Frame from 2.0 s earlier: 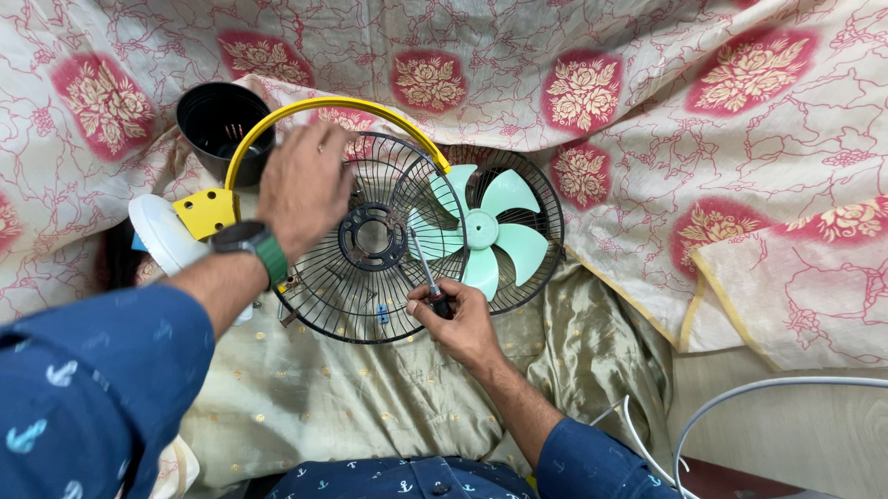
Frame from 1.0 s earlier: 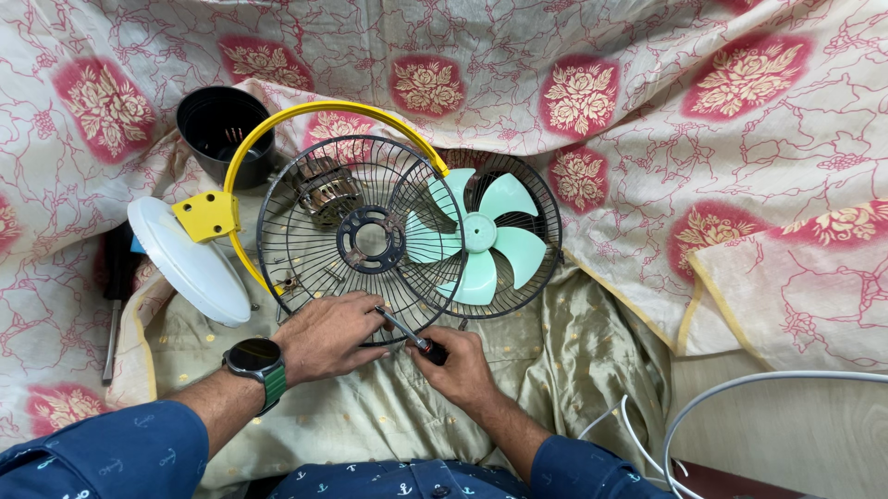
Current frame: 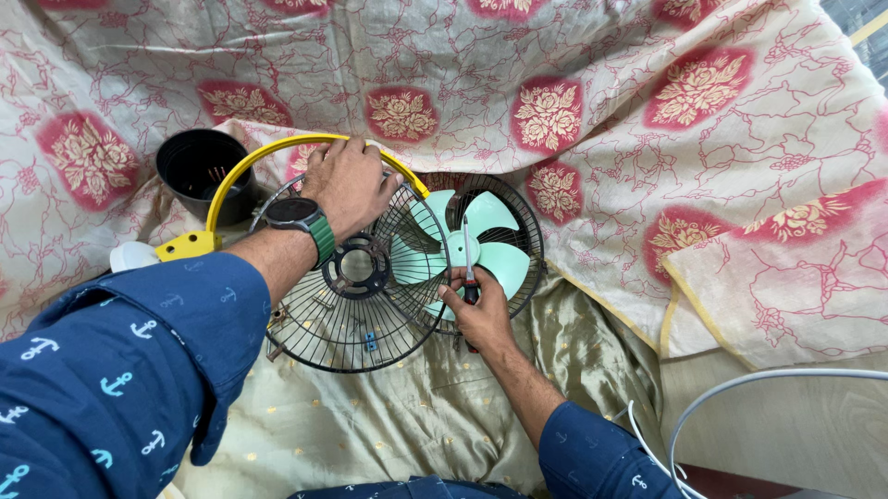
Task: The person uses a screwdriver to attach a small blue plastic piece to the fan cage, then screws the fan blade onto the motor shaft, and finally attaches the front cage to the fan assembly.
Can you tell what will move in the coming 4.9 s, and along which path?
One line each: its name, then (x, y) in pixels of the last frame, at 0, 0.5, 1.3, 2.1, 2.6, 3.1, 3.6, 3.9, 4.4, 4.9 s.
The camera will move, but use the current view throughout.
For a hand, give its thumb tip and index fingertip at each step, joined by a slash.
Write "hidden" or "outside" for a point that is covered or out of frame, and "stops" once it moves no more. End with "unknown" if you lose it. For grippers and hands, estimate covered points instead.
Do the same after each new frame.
black wire fan cage with ring hub: (355, 266) (350, 271) (345, 281) (343, 280) (342, 282) (342, 282) (341, 284) (339, 287) stops
yellow fan stand with white base: (214, 209) (200, 211) (189, 217) (188, 212) (187, 210) (183, 216) (183, 214) (181, 212) stops
left hand: (400, 182)/(373, 162) (422, 213)/(394, 180) (382, 203)/(424, 168) (386, 201)/(414, 187) (387, 201)/(413, 188) (391, 209)/(413, 190) (417, 226)/(408, 195) (416, 219)/(406, 201) (411, 216)/(403, 203) (411, 219)/(405, 208)
right hand: (440, 290)/(451, 282) (435, 293)/(447, 282) (471, 275)/(459, 244) (494, 281)/(474, 268) (488, 280)/(469, 262) (488, 281)/(466, 266) (489, 274)/(474, 295) (487, 275)/(471, 291) (470, 286)/(467, 277) (483, 281)/(461, 307)

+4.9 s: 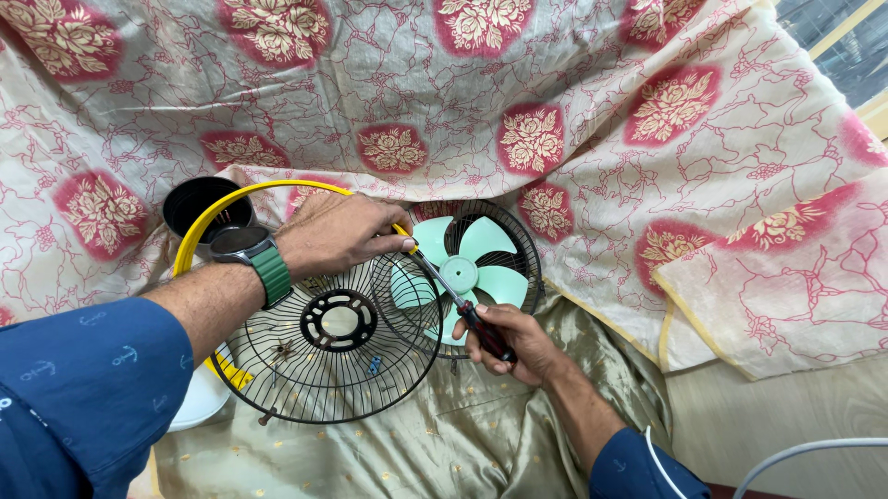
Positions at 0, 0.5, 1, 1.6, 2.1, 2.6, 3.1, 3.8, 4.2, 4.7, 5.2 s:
left hand: (408, 249)/(403, 239) (405, 246)/(401, 235) (421, 276)/(391, 237) (418, 251)/(385, 234) (420, 264)/(392, 240) stops
right hand: (482, 307)/(462, 334) (472, 312)/(464, 300) (482, 306)/(462, 329) (477, 308)/(466, 305) (485, 308)/(466, 336) (475, 319)/(461, 328) (476, 328)/(474, 321) (484, 315)/(463, 331) (479, 326)/(474, 312) stops

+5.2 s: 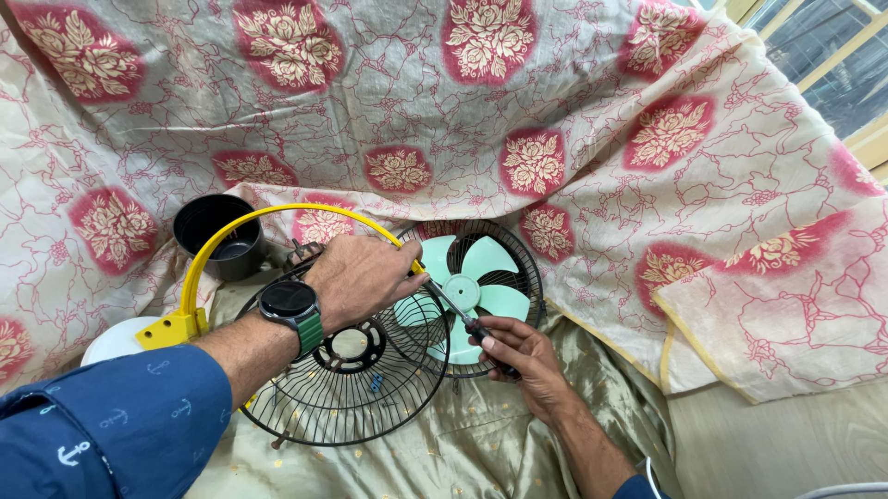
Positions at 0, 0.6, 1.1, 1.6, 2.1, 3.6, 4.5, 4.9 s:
screwdriver with dark red handle: (472, 327) (470, 326) (470, 326) (473, 325) (471, 328) (461, 274) stops
right hand: (486, 342)/(482, 324) (481, 343)/(479, 319) (482, 340)/(477, 319) (483, 339)/(480, 314) (481, 331)/(463, 324) (435, 280)/(433, 285) stops

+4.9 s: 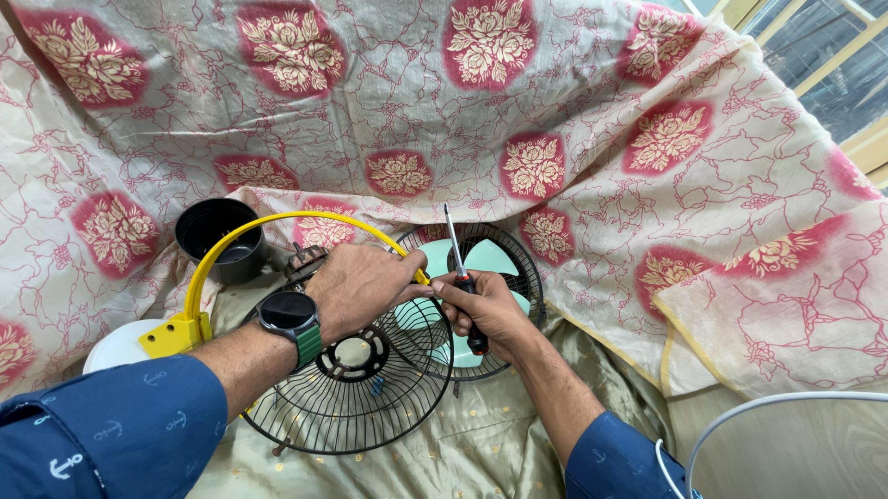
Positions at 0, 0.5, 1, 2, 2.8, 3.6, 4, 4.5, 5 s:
yellow fan stand with white base: (196, 283) (198, 285) (198, 284) (199, 275) (218, 266) stops
left hand: (428, 296)/(402, 270) (428, 295)/(403, 270) (432, 295)/(402, 269) (430, 290)/(408, 268) (428, 288)/(420, 267) stops

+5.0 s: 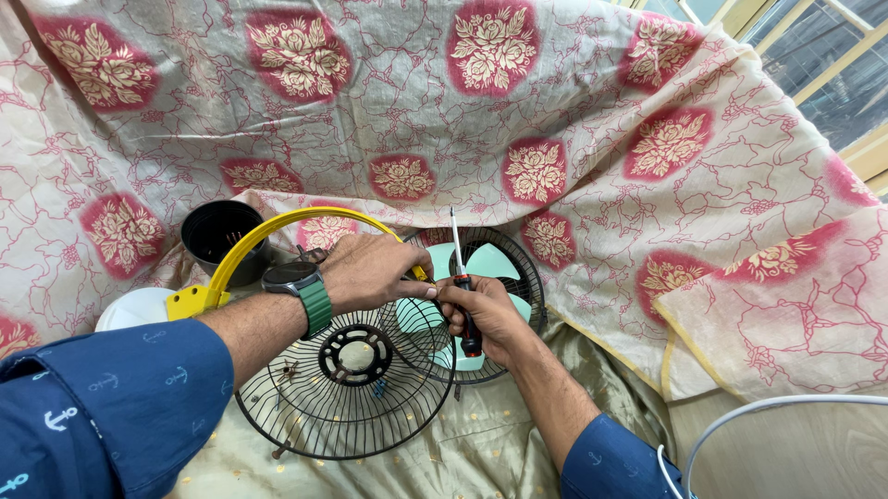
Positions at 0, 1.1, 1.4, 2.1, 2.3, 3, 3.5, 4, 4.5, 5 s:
screwdriver with dark red handle: (461, 281) (465, 282) (470, 289) (472, 361) (469, 375) (464, 388) (470, 359) (453, 346) (476, 345) (549, 336)
black wire fan cage with ring hub: (354, 355) (353, 354) (352, 354) (351, 353) (353, 350) (356, 354) (350, 340) (334, 337) (363, 353) (458, 288)
yellow fan stand with white base: (225, 269) (224, 268) (223, 270) (226, 272) (227, 274) (229, 273) (230, 263) (227, 233) (209, 218) (200, 256)
left hand: (432, 299)/(418, 276) (431, 299)/(417, 276) (429, 297)/(416, 274) (427, 291)/(412, 266) (424, 291)/(413, 265) (423, 295)/(415, 271) (419, 287)/(407, 260) (394, 211)/(383, 215) (366, 184)/(355, 189) (387, 213)/(370, 180)
right hand: (440, 291)/(437, 291) (442, 291)/(439, 291) (447, 297)/(446, 298) (457, 369)/(455, 375) (450, 390)/(451, 389) (450, 401)/(446, 400) (442, 360)/(447, 362) (437, 361)/(433, 354) (463, 358)/(457, 361) (528, 339)/(523, 347)

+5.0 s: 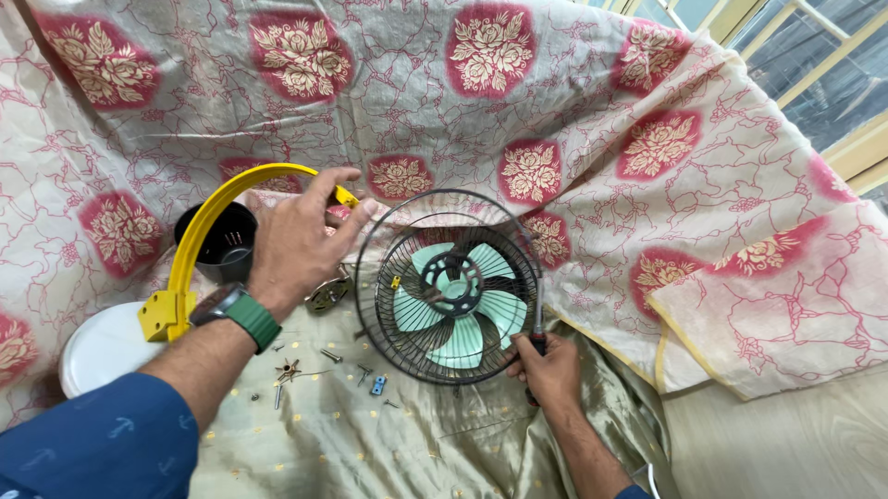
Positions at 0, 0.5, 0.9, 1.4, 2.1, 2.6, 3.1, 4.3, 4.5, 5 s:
screwdriver with dark red handle: (538, 333) (553, 335) (553, 341) (562, 351) (571, 348) (567, 353) (546, 345) (449, 381) (405, 393) (400, 385)
black wire fan cage with ring hub: (448, 286) (485, 269) (490, 275) (496, 283) (502, 284) (499, 286) (479, 281) (449, 293) stops
yellow fan stand with white base: (185, 254) (188, 261) (197, 258) (261, 271) stops
small yellow plastic clip: (395, 281) (395, 281) (395, 281) (395, 281) (404, 279) (408, 277) (384, 303) (370, 415) stops
left hand: (373, 210)/(357, 178) (374, 234)/(363, 162) (364, 260)/(352, 177) (364, 282)/(366, 257) (383, 293)/(395, 284) (389, 282)/(395, 267) (379, 316)/(373, 304) (358, 422)/(353, 398) (357, 454)/(343, 408) (272, 404)/(271, 427)
right hand: (518, 336)/(513, 344) (532, 336)/(525, 337) (533, 340)/(524, 343) (540, 347)/(534, 354) (549, 347)/(541, 350) (549, 349)/(540, 351) (527, 344)/(519, 349) (430, 384)/(429, 381) (393, 411)/(396, 401) (389, 404)/(391, 390)

